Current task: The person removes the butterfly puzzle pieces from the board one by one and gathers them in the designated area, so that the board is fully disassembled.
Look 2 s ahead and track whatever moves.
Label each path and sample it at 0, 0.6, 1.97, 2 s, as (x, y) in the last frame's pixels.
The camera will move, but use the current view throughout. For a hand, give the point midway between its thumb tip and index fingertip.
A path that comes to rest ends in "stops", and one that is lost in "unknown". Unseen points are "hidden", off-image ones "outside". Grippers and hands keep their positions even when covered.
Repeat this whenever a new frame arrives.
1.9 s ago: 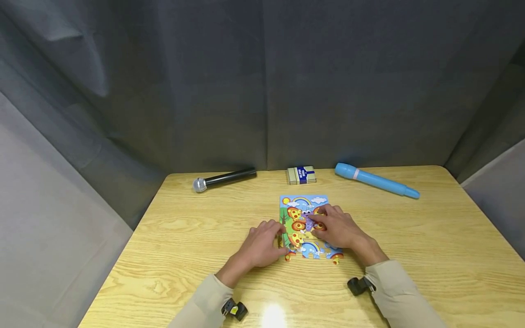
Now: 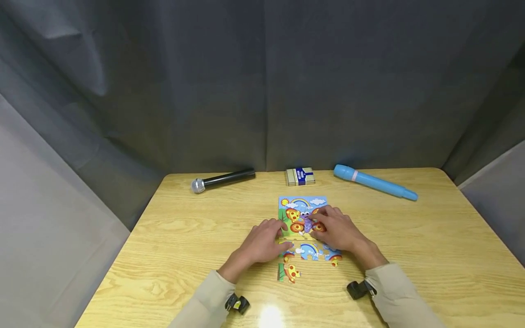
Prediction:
left hand: (296, 235) (301, 222) (307, 215) (307, 215)

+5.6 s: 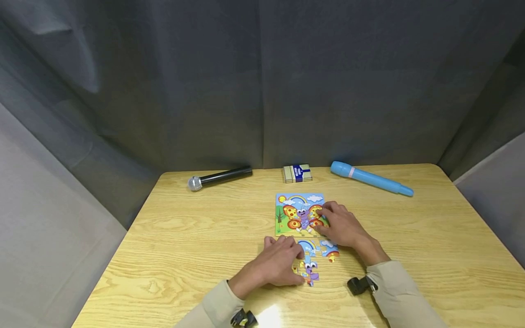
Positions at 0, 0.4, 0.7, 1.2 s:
left hand: (308, 267) (313, 243) (310, 226) (309, 216)

